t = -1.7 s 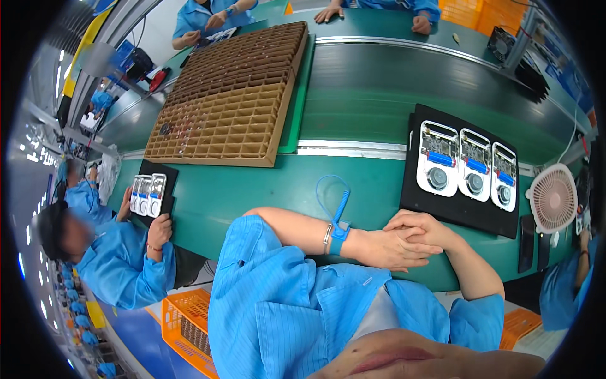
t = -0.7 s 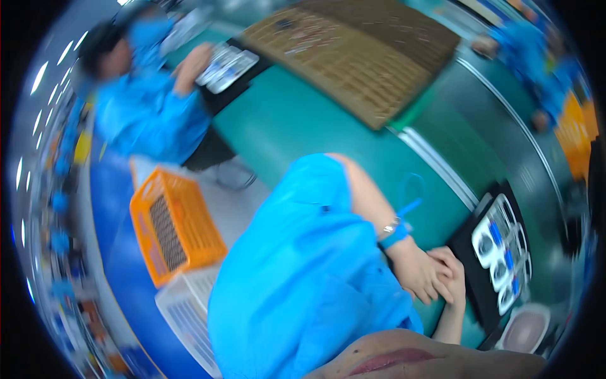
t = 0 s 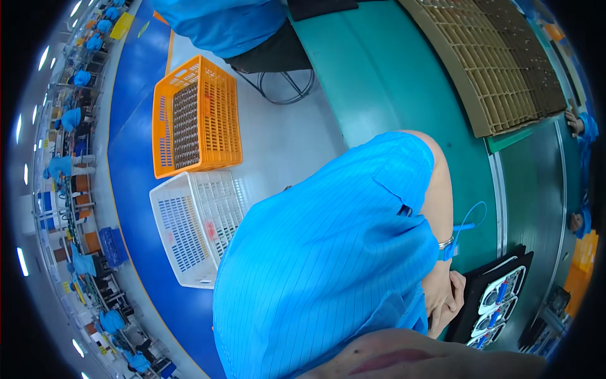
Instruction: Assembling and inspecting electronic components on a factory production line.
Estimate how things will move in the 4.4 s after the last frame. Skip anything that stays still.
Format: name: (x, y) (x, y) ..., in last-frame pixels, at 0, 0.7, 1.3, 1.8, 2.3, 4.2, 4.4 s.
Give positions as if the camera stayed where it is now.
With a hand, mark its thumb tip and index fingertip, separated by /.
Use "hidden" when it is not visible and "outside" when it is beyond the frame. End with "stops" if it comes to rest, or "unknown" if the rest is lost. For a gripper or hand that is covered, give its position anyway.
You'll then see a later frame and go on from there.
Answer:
left hand: (406, 277)/(402, 286) (445, 268)/(448, 265) (416, 300)/(419, 301) (398, 311)/(393, 321) (414, 292)/(418, 300) (404, 286)/(405, 305) (412, 291)/(416, 304)
right hand: (443, 288)/(448, 276) (436, 289)/(440, 267) (442, 289)/(444, 271) (438, 279)/(437, 265) (435, 267)/(432, 249) (437, 282)/(439, 263) (436, 281)/(439, 266)

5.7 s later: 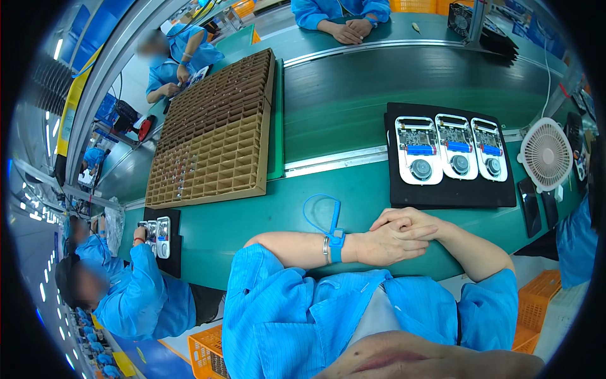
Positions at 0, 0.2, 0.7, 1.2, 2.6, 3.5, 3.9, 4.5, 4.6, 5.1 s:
left hand: (398, 263)/(399, 274) (388, 279)/(396, 289) (407, 258)/(424, 253) (401, 272)/(406, 285) (403, 248)/(423, 245) (413, 262)/(419, 251) (399, 259)/(418, 250) stops
right hand: (388, 237)/(375, 233) (390, 240)/(377, 233) (391, 238)/(379, 232) (371, 225)/(356, 221) (388, 238)/(371, 227) (397, 238)/(388, 230) (385, 245)/(373, 234) stops

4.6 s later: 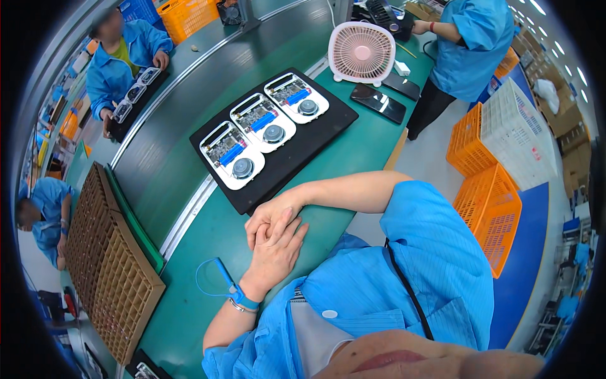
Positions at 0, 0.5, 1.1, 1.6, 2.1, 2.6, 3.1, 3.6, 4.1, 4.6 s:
black foam tray with three white housings: (147, 370) (147, 370) (147, 370) (147, 370) (147, 370) (147, 370) (147, 370) (147, 370) (178, 325) (194, 334)
small round speaker: hidden hidden hidden hidden hidden hidden (150, 370) (150, 370) (150, 370) (166, 302)
small round speaker: hidden hidden hidden hidden hidden hidden (143, 375) (143, 375) (143, 375) (165, 348)
small round speaker: hidden hidden hidden hidden hidden hidden outside outside outside (164, 370)
left hand: (296, 245)/(306, 228) (295, 245)/(305, 227) (296, 245)/(306, 227) (296, 245)/(306, 226) (297, 246)/(307, 228) (301, 245)/(308, 222) (306, 239)/(309, 224) (243, 341)/(232, 322) (161, 365)/(166, 364) (177, 369)/(181, 364)
right hand: (268, 247)/(256, 249) (270, 248)/(256, 250) (271, 249)/(258, 250) (270, 248)/(258, 249) (271, 250)/(259, 251) (275, 246)/(261, 242) (275, 240)/(262, 239) (269, 246)/(260, 251) (216, 289)/(209, 275) (194, 298)/(201, 293)

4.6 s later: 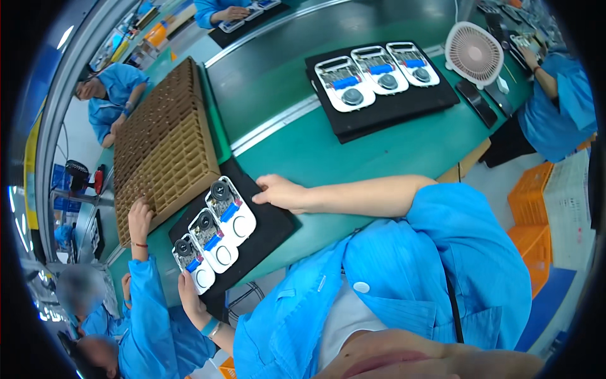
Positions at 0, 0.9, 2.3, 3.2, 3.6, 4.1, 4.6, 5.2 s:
black foam tray with three white housings: (225, 239) (377, 92) (374, 116) stops
small round speaker: (220, 191) (413, 40) (399, 61) (413, 98) stops
small round speaker: (205, 221) (380, 54) (362, 78) hidden hidden hidden hidden hidden
small round speaker: (183, 248) (331, 57) (316, 98) stops
left hand: (183, 270)/(190, 267) (300, 96)/(292, 98) (278, 120)/(277, 116) (392, 76)/(397, 57) (395, 80)/(393, 55) (392, 88)/(394, 57) stops
right hand: (251, 199)/(260, 198) (446, 70)/(437, 63) (436, 62)/(430, 57) (421, 101)/(414, 91) (410, 103)/(409, 91) (412, 103)/(401, 93) stops

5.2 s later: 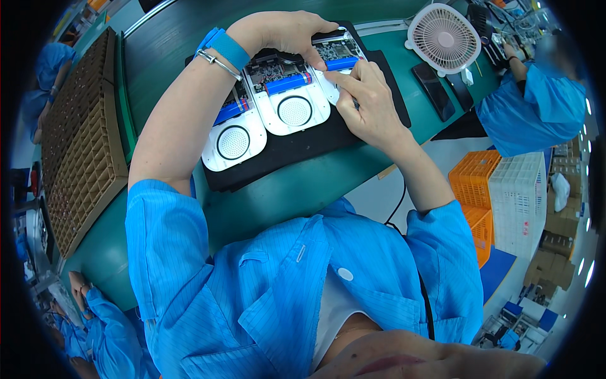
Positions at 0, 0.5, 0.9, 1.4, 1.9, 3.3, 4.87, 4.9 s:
small round speaker: (347, 92) (349, 92) (349, 92) (361, 91) (353, 85) stops
small round speaker: hidden hidden hidden hidden hidden (294, 53) (297, 115) (296, 115)
left hand: (323, 70)/(335, 30) (324, 69)/(336, 27) (322, 68)/(337, 26) (321, 69)/(337, 24) (324, 71)/(337, 26) (259, 63)/(279, 25) (267, 89)/(288, 35) (266, 88)/(288, 34)
right hand: (345, 95)/(332, 78) (347, 93)/(334, 77) (346, 92)/(332, 78) (352, 98)/(363, 80) (353, 88)/(346, 75) (292, 62)/(268, 41) (283, 122)/(273, 105) (283, 122)/(273, 105)

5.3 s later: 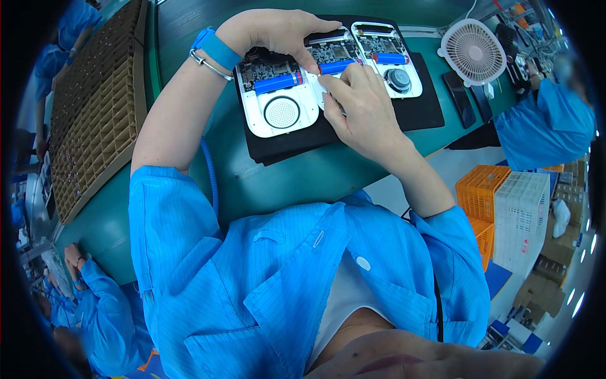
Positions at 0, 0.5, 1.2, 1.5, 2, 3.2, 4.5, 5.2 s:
small round speaker: (258, 55) (258, 55) (258, 55) (258, 55) (258, 55) (268, 119) (275, 114) (270, 112)
left hand: (315, 74)/(338, 26) (314, 72)/(339, 24) (314, 72)/(339, 25) (314, 71)/(340, 27) (272, 35)/outside (259, 69)/(276, 35) (264, 95)/(281, 37) (263, 95)/(279, 36)
right hand: (326, 101)/(328, 83) (345, 103)/(350, 83) (346, 99)/(338, 87) (346, 103)/(339, 87) (328, 64)/(318, 45) (269, 130)/(266, 102) (284, 124)/(286, 97) (284, 113)/(278, 95)

